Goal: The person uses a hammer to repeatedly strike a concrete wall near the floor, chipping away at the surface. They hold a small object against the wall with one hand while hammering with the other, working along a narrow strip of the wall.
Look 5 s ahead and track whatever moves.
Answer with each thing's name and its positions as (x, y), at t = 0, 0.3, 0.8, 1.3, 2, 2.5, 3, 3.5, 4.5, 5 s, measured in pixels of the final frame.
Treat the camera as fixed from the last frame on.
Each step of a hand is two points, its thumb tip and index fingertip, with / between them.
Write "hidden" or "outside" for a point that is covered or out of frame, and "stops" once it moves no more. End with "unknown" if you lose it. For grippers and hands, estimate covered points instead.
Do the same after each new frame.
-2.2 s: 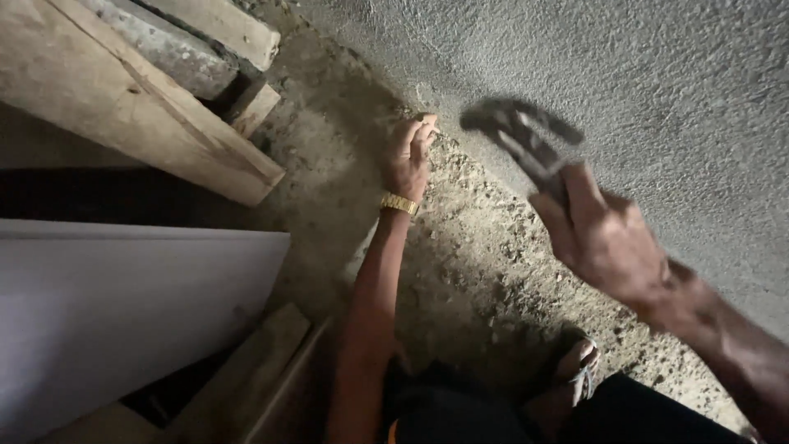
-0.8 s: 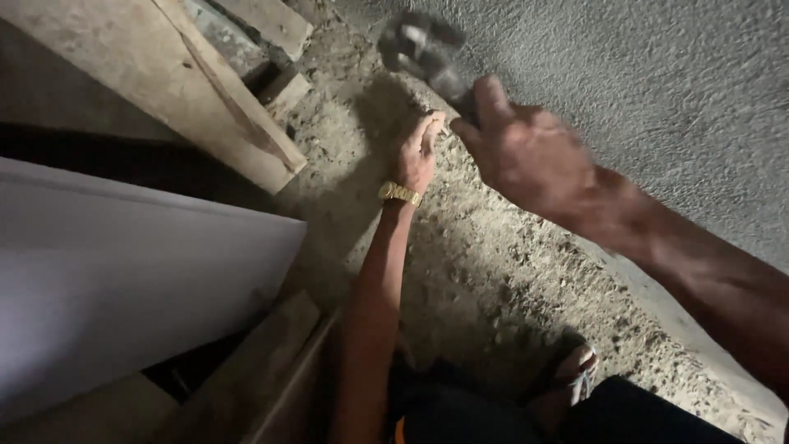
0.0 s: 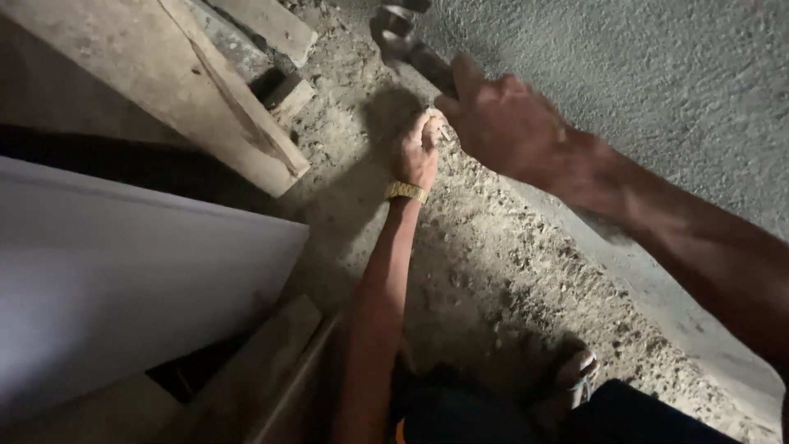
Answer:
claw hammer: (438, 74) (430, 97) (433, 83) (428, 91) (427, 75) (521, 171) (527, 253) (474, 278) (436, 235) (439, 232)
small metal nail: (441, 130) (438, 126) (442, 131) (439, 132) (443, 135) (466, 162) (430, 183) (394, 167) (412, 151) (425, 158)
left hand: (427, 132)/(430, 112) (430, 132)/(433, 112) (431, 124)/(431, 114) (434, 125)/(432, 119) (438, 123)/(436, 119) (464, 179)/(466, 154) (430, 187)/(431, 178) (391, 172)/(384, 168) (398, 183)/(415, 163) (420, 171)/(427, 153)
right hand: (442, 105)/(458, 91) (443, 125)/(453, 108) (439, 123)/(455, 96) (441, 139)/(447, 111) (433, 130)/(450, 97) (502, 187)/(519, 173) (514, 274)/(517, 263) (478, 294)/(483, 274) (490, 250)/(458, 227) (465, 248)/(454, 238)

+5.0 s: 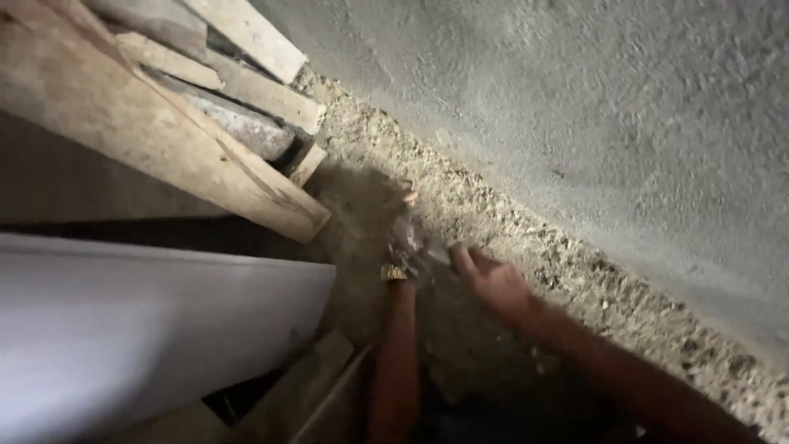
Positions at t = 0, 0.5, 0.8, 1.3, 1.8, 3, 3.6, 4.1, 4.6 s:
claw hammer: (439, 255) (453, 266) (454, 261) (443, 281) (451, 266) (439, 238) (433, 246) (435, 240) (433, 237)
small metal nail: (411, 190) (416, 193) (409, 184) (415, 185) (414, 183) (393, 160) (401, 163) (402, 157) (409, 156)
left hand: (407, 202)/(412, 185) (422, 227)/(423, 191) (412, 193)/(409, 183) (397, 216)/(409, 190) (428, 223)/(424, 190) (392, 180)/(393, 163) (401, 174)/(398, 167) (405, 189)/(407, 180) (419, 188)/(407, 158)
right hand: (466, 268)/(454, 259) (458, 291)/(462, 266) (458, 287)/(466, 264) (484, 256)/(465, 276) (474, 274)/(466, 260) (441, 252)/(444, 219) (436, 255)/(446, 225) (442, 260)/(450, 231) (474, 251)/(447, 215)

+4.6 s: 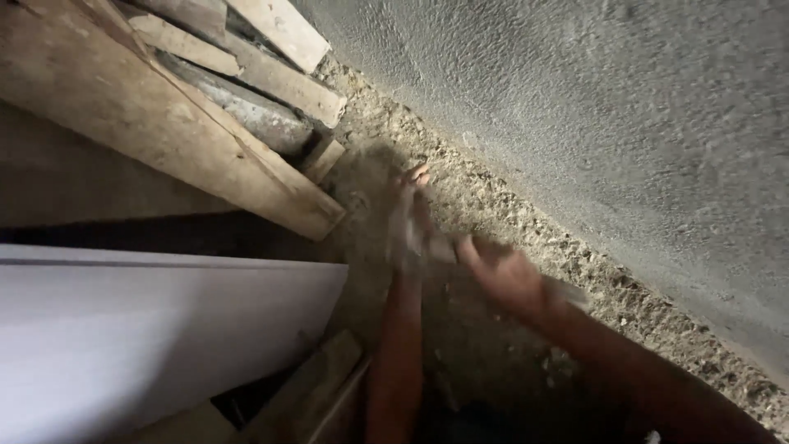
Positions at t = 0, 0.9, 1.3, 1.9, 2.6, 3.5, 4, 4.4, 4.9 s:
claw hammer: (444, 250) (436, 232) (444, 228) (503, 182) (461, 158) (431, 146) (415, 129) (471, 154) (456, 177)
small metal nail: (423, 165) (420, 157) (427, 153) (419, 132) (422, 140) (419, 134) (414, 127) (423, 137) (434, 143)
left hand: (432, 200)/(421, 167) (391, 185)/(377, 178) (412, 176)/(420, 166) (416, 131)/(413, 125) (423, 142)/(421, 136) (413, 136)/(415, 127) (410, 129)/(407, 120) (417, 144)/(415, 134) (436, 149)/(439, 142)
right hand: (486, 267)/(459, 230) (447, 266)/(461, 241) (454, 249)/(474, 248) (496, 207)/(505, 196) (457, 183)/(469, 164) (429, 172)/(450, 148) (417, 163)/(437, 143) (457, 183)/(488, 180) (460, 195)/(484, 189)

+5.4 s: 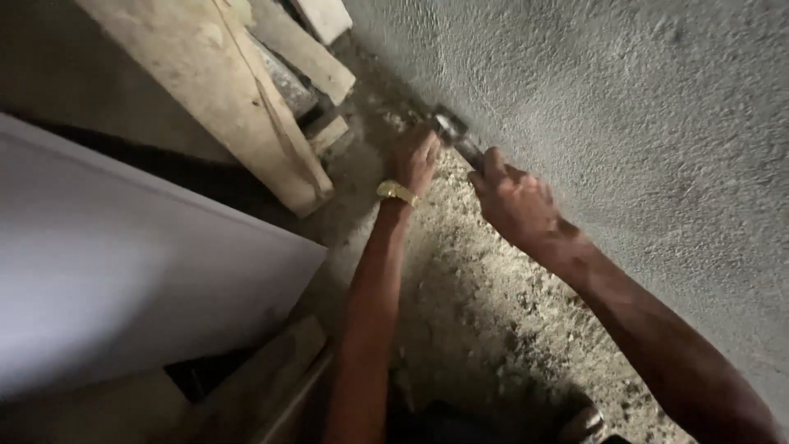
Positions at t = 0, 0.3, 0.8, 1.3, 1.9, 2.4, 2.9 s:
claw hammer: (470, 152) (502, 141) (506, 169) (473, 171) (475, 191) (513, 144) (494, 143)
small metal nail: (436, 137) (444, 133) (442, 140) (436, 144) (427, 155) (435, 127) (438, 125)
left hand: (442, 135)/(442, 127) (444, 134)/(445, 127) (438, 149)/(441, 142) (435, 150)/(436, 150) (427, 155)/(427, 136) (425, 136)/(430, 128) (428, 127)/(432, 123)
right hand: (466, 173)/(487, 168) (484, 166)/(501, 142) (491, 193)/(512, 194) (473, 197)/(493, 194) (466, 213)/(487, 209) (486, 165)/(506, 129) (522, 159)/(498, 145)

